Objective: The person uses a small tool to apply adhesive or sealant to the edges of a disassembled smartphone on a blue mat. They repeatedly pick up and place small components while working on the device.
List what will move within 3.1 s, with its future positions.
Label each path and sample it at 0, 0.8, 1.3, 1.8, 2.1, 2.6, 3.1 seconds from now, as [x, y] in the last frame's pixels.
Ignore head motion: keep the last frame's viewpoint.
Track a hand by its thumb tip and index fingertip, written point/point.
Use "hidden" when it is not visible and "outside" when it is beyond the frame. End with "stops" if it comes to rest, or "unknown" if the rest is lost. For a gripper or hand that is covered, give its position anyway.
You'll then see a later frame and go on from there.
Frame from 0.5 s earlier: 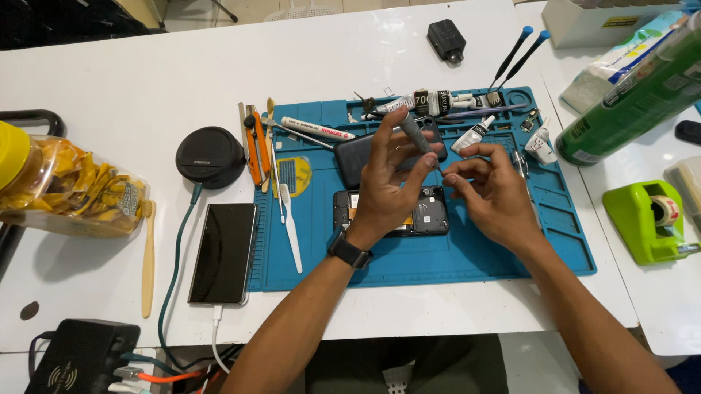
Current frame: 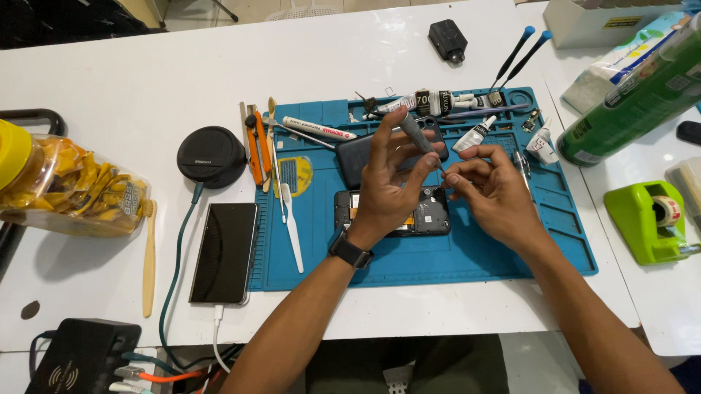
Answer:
gray precision screwdriver: [418, 137] [402, 130] [410, 134] [415, 136] [429, 140] [440, 148] [441, 150]
left hand: [434, 159]/[400, 107] [420, 150]/[380, 102] [428, 156]/[388, 104] [430, 158]/[396, 105] [440, 164]/[420, 111] [449, 168]/[441, 118] [450, 169]/[443, 119]
right hand: [452, 180]/[458, 155] [447, 193]/[429, 188] [446, 181]/[449, 157] stops

